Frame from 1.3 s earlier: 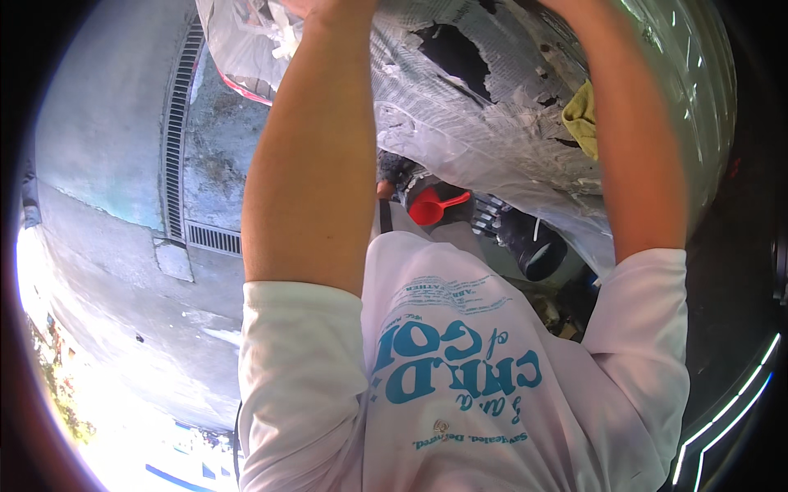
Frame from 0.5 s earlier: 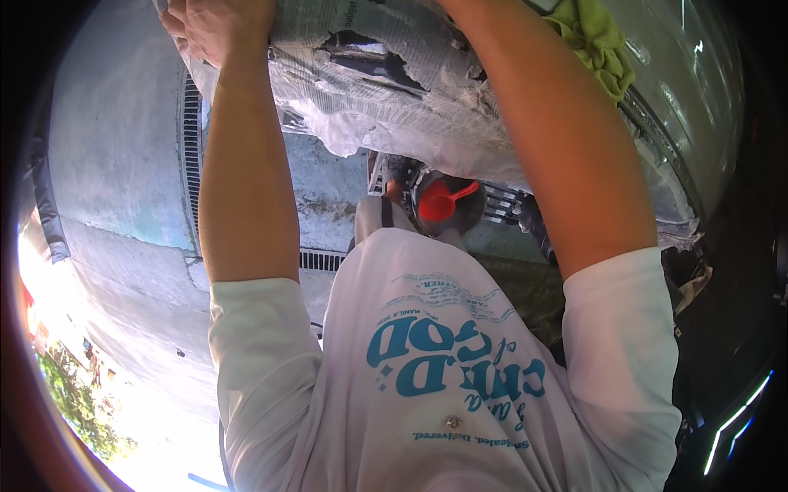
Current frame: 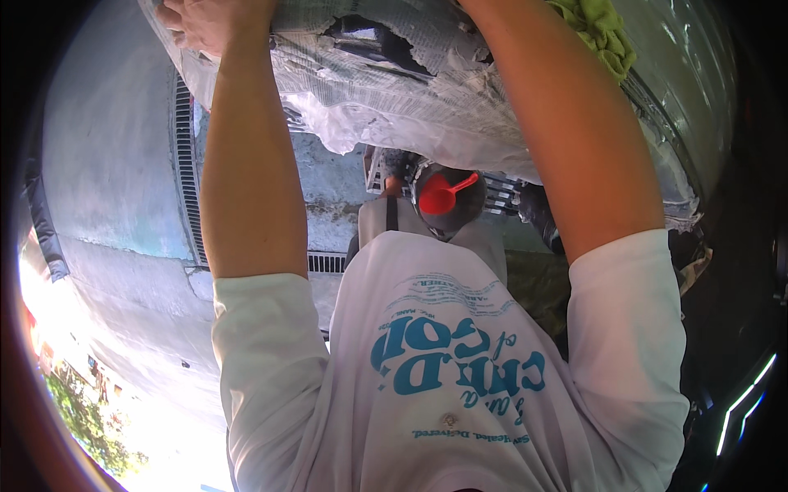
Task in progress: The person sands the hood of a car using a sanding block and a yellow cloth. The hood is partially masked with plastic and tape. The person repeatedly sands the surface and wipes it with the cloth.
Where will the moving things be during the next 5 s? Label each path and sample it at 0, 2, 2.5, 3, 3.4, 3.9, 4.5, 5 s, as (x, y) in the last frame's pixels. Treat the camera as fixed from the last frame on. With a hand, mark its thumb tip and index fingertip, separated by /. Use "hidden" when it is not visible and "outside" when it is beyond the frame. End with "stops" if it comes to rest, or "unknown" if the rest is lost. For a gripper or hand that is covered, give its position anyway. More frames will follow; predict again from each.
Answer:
black sanding block: hidden hidden hidden hidden outside outside (680, 4) (643, 46)
yellow-green cloth: (597, 30) (597, 30) (597, 30) (597, 30) (597, 30) (597, 30) (597, 30) (586, 41)

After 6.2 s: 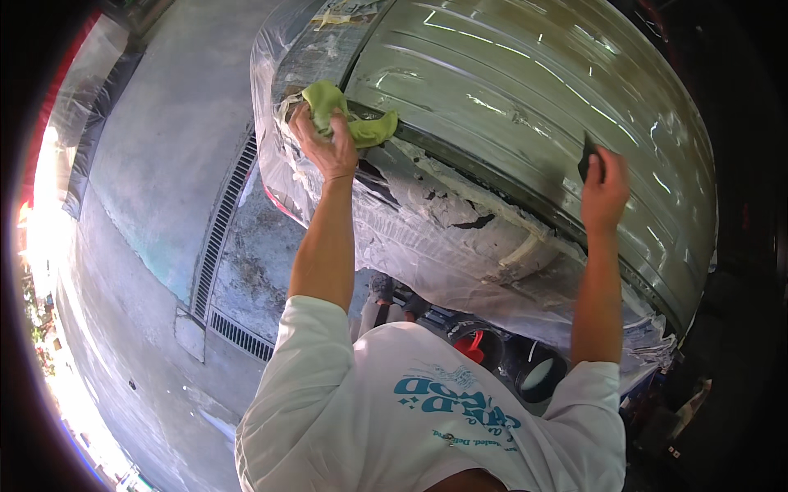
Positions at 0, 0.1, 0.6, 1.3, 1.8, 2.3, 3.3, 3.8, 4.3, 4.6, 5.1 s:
black sanding block: (589, 157) (530, 162) (380, 100) (409, 76) (608, 174) (419, 141) (418, 20) (410, 18) (396, 37) (397, 41) (405, 24)
yellow-green cloth: (339, 116) (352, 111) (349, 111) (359, 107) (518, 130) (498, 158) stops
left hand: (343, 114)/(322, 100) (349, 113)/(325, 99) (354, 115)/(324, 97) (366, 115)/(338, 91) (524, 138)/(496, 98) (423, 153)/(421, 155) (338, 82)/(309, 71) stops
right hand: (587, 167)/(594, 157) (543, 167)/(542, 154) (412, 112)/(406, 102) (414, 84)/(418, 83) (610, 167)/(609, 147) (430, 178)/(451, 113) (393, 42)/(402, 23) (391, 36)/(399, 22) (380, 59)/(385, 44) (387, 60)/(386, 45) (388, 39)/(393, 29)

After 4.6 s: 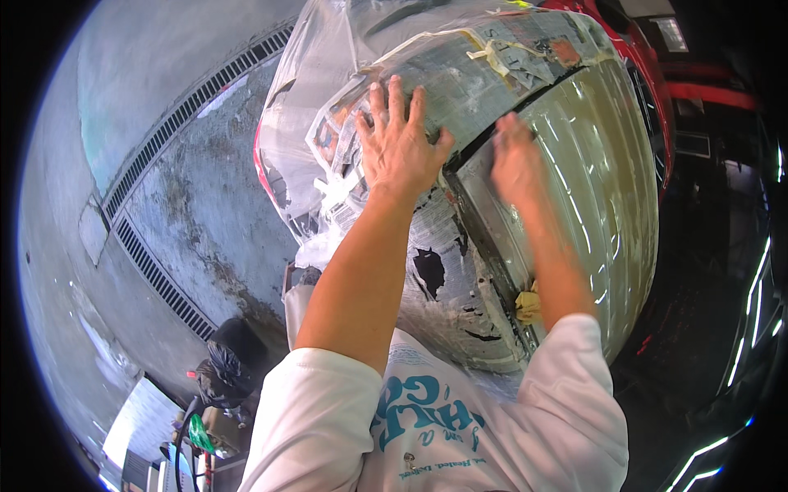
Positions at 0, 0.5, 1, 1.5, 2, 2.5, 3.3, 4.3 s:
black sanding block: (517, 132) (534, 119) (491, 170) (475, 167) (475, 175) (473, 176) (471, 177) (530, 110)
right hand: (495, 143)/(501, 123) (509, 121)/(514, 108) (476, 184)/(480, 154) (461, 194)/(464, 163) (454, 203)/(457, 173) (449, 196)/(457, 168) (449, 196)/(457, 166) (515, 110)/(521, 98)

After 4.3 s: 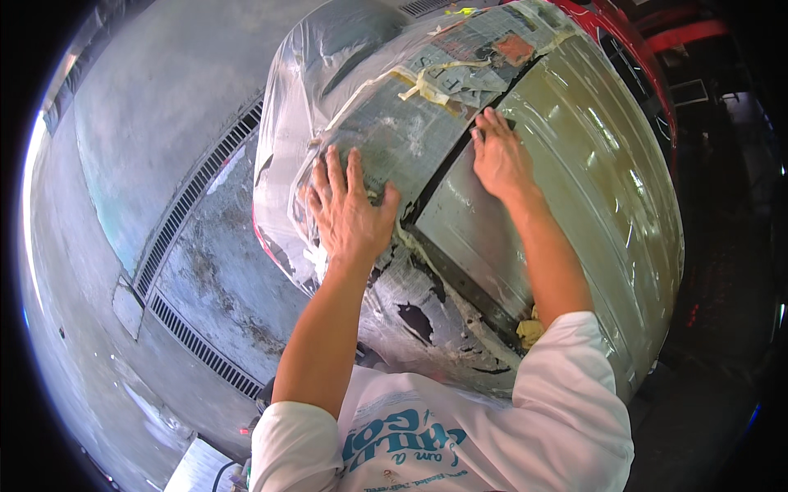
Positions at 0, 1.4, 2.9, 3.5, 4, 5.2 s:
black sanding block: (494, 127) (505, 123) hidden (447, 205) (531, 84) hidden
right hand: (476, 133)/(482, 117) (493, 128)/(496, 109) (471, 171)/(473, 145) (438, 231)/(433, 192) (516, 81)/(519, 74) (534, 62)/(541, 60)

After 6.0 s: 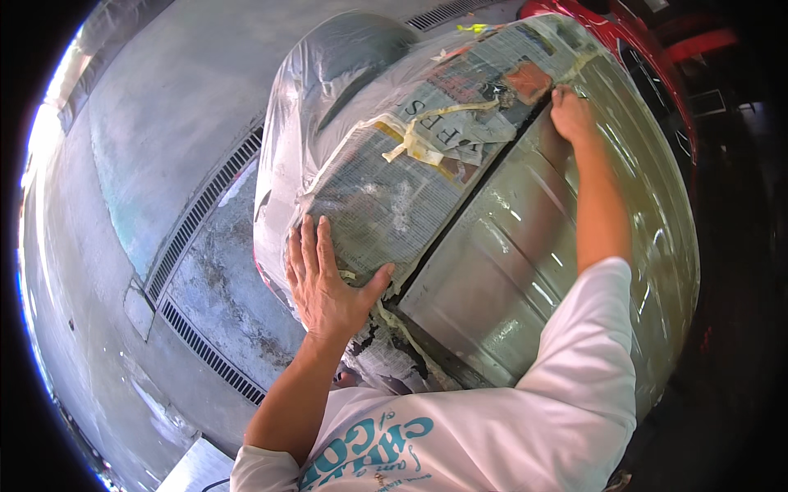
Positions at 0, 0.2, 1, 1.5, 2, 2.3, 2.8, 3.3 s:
black sanding block: hidden (564, 110) (563, 120) hidden hidden hidden hidden (546, 127)
left hand: (383, 271)/(321, 221) (381, 271)/(320, 221) (384, 267)/(320, 216) (383, 263)/(318, 211) (387, 264)/(319, 214) (381, 263)/(314, 211) (384, 262)/(318, 210) (385, 256)/(317, 204)
right hand: (556, 94)/(560, 94) (550, 101)/(555, 92) (550, 122)/(553, 109) (550, 99)/(558, 93) (544, 111)/(548, 103) (551, 92)/(557, 87) (549, 103)/(554, 97) (526, 127)/(534, 117)

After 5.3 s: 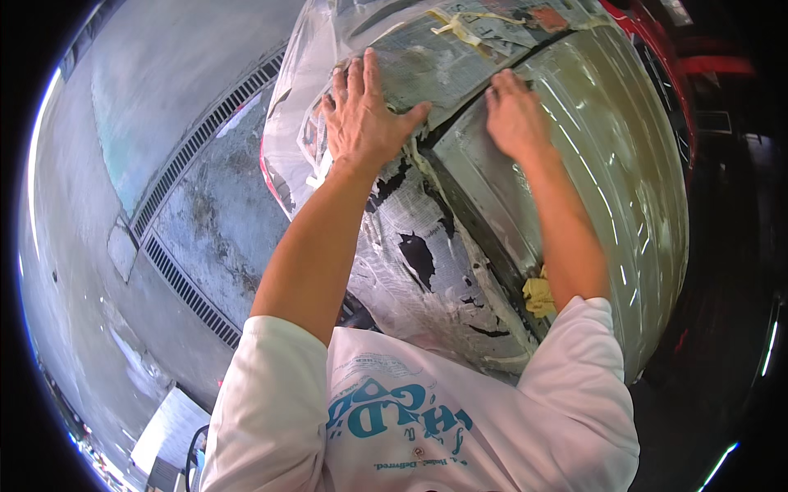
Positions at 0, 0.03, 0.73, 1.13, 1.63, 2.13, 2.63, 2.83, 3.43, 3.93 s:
black sanding block: (511, 89) (508, 93) (503, 97) (474, 134) (484, 125) (566, 230) (583, 252) (582, 251) (579, 256) (578, 256)
left hand: (427, 106)/(368, 51) (426, 105)/(367, 51) (417, 98)/(368, 49) (425, 99)/(375, 47) (424, 101)/(375, 47) (415, 95)/(369, 51) (485, 155)/(460, 113) (504, 147)/(482, 105) (582, 74)/(562, 50) (598, 58)/(584, 37)
right hand: (495, 93)/(506, 76) (484, 104)/(495, 83) (479, 103)/(488, 86) (456, 146)/(463, 117) (457, 143)/(468, 108) (553, 228)/(572, 205) (570, 257)/(583, 242) (570, 258)/(582, 243) (571, 271)/(580, 254) (569, 272)/(579, 255)

